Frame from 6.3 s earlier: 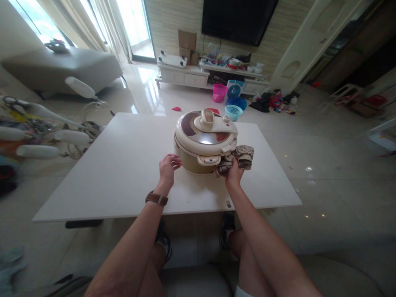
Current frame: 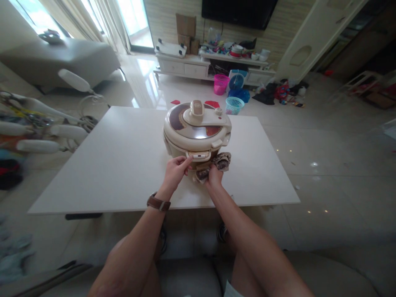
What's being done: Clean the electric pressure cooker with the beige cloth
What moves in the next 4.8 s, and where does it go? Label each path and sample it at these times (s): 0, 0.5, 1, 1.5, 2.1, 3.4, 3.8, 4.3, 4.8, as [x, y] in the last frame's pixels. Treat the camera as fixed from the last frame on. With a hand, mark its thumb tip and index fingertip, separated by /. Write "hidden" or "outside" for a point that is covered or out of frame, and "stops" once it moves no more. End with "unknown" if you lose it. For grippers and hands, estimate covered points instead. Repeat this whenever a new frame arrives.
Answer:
right hand: [209, 165]/[211, 163] [209, 166]/[210, 163] [209, 166]/[210, 164] [209, 166]/[211, 163] [212, 164]/[215, 163] [209, 166]/[213, 164] [218, 162]/[221, 159] [216, 163]/[218, 160] [214, 164]/[217, 161]

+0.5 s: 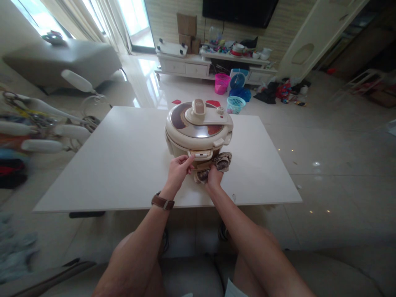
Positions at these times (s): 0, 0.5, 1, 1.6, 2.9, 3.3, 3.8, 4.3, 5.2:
beige patterned cloth: [215, 165] [215, 165] [215, 166] [216, 167] [215, 166] [223, 161] [220, 164] stops
left hand: [197, 155]/[192, 165] [197, 154]/[193, 165] [197, 155]/[192, 165] [197, 155]/[193, 165] [197, 154]/[192, 165] [197, 154]/[193, 164] [196, 154]/[195, 166] [197, 153]/[196, 166] [204, 155]/[205, 161]
right hand: [211, 165]/[212, 162] [211, 165]/[212, 163] [211, 165]/[213, 163] [214, 163]/[216, 162] [211, 165]/[214, 163] [220, 161]/[223, 158] stops

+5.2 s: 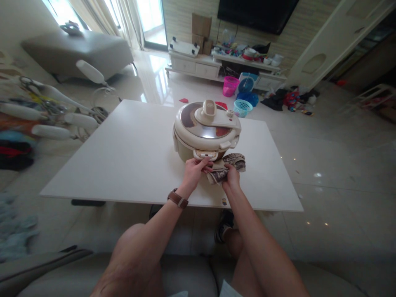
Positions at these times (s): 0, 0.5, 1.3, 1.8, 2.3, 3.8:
beige electric pressure cooker: [207, 134] [185, 138] [183, 140] [181, 150] [184, 147] [206, 135]
beige patterned cloth: [226, 167] [235, 162] [229, 161] [233, 159] [228, 159] [157, 155]
left hand: [211, 155]/[211, 161] [150, 146]/[151, 152] [187, 165]/[189, 168] [135, 159]/[138, 159] [147, 150]/[153, 149] [141, 153]/[147, 145]
right hand: [224, 165]/[226, 162] [234, 159]/[237, 156] [227, 158]/[229, 155] [229, 158]/[234, 156] [223, 160]/[227, 157] [224, 161]/[220, 162]

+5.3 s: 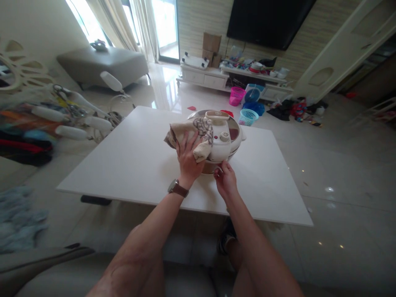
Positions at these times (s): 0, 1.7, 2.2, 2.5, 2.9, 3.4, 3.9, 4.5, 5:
beige patterned cloth: [191, 138] [193, 139] [193, 138] [193, 138] [186, 136] [190, 139] [182, 133] [179, 132] [184, 143]
left hand: [205, 154]/[204, 137] [207, 157]/[207, 139] [206, 157]/[207, 139] [207, 156]/[207, 138] [200, 151]/[198, 134] [205, 155]/[206, 141] [197, 144]/[195, 130] [190, 140]/[187, 129] [198, 163]/[195, 146]

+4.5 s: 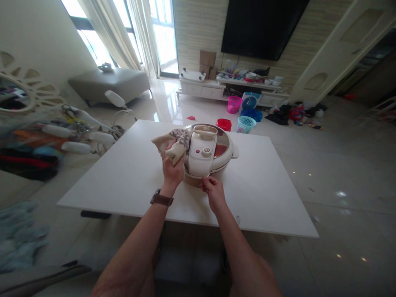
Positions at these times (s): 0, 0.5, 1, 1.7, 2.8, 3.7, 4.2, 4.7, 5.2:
beige patterned cloth: [172, 145] [177, 157] [178, 159] [178, 158] [197, 165] [188, 171] [184, 171] [172, 166] [178, 174]
left hand: [183, 152]/[180, 142] [190, 175]/[187, 159] [193, 178]/[188, 161] [194, 178]/[189, 161] [200, 187]/[210, 175] [199, 184]/[197, 171] [186, 167]/[184, 164] [171, 162]/[172, 157] [177, 172]/[176, 167]
right hand: [202, 175]/[202, 182] [202, 175]/[202, 182] [203, 176]/[203, 182] [203, 175]/[203, 182] [237, 173]/[234, 174] [232, 172]/[229, 173] [220, 171]/[220, 165] [204, 184]/[201, 174] [219, 173]/[217, 173]

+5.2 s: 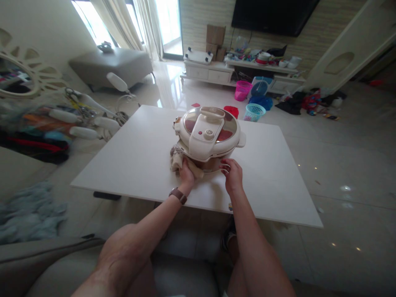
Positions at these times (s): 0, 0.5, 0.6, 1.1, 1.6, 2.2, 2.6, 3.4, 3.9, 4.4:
beige patterned cloth: [183, 161] [195, 170] [190, 164] [173, 144] [175, 149] [169, 146] [168, 145] [235, 169] [210, 120] [229, 132]
left hand: [183, 159]/[182, 154] [202, 173]/[199, 163] unknown
right hand: [226, 161]/[224, 161] [227, 160]/[225, 160] [227, 161]/[226, 161] [226, 162]/[225, 163] [222, 164]/[225, 155] [227, 162]/[229, 155] [220, 165]/[217, 166] [244, 171]/[240, 163] [209, 138]/[206, 126] [228, 152]/[226, 140]

